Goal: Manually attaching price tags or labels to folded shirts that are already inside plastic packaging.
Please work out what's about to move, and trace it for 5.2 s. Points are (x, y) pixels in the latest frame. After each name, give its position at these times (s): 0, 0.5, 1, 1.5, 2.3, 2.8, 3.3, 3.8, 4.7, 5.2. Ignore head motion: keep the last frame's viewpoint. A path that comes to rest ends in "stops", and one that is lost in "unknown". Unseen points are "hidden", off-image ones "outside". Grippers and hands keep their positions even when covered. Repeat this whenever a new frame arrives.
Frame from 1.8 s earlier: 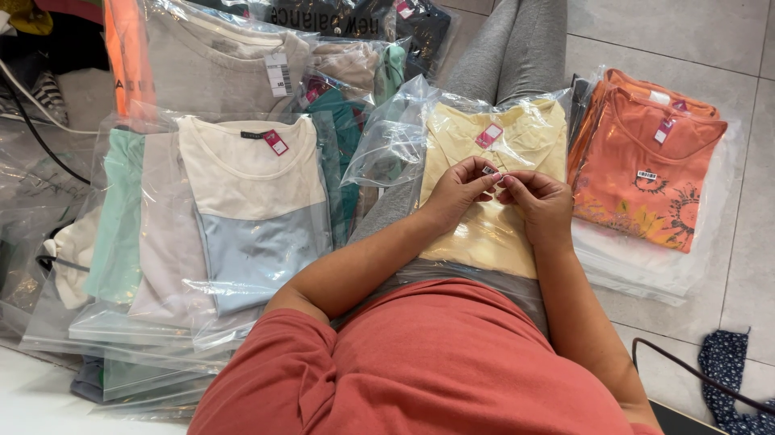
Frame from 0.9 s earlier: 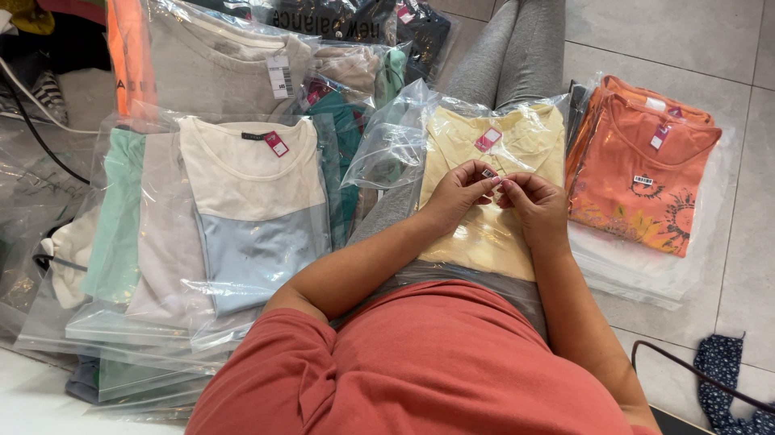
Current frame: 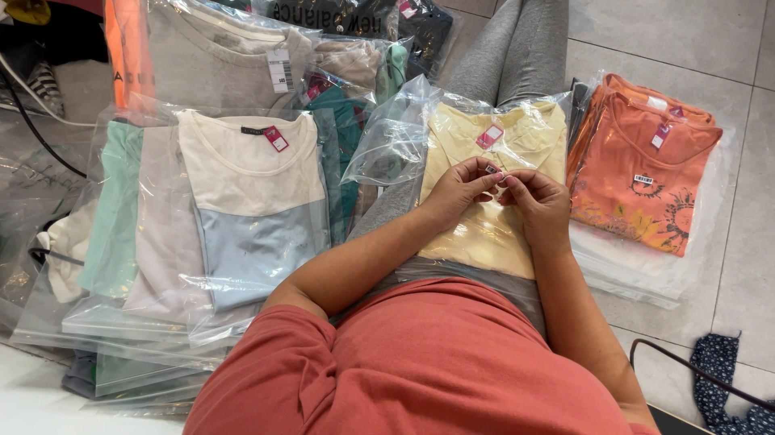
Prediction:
small barcode sticker label: (494, 170) (493, 171) (493, 170) (491, 168) (495, 170) (494, 170) (490, 168) (499, 171) (508, 174) (512, 175)

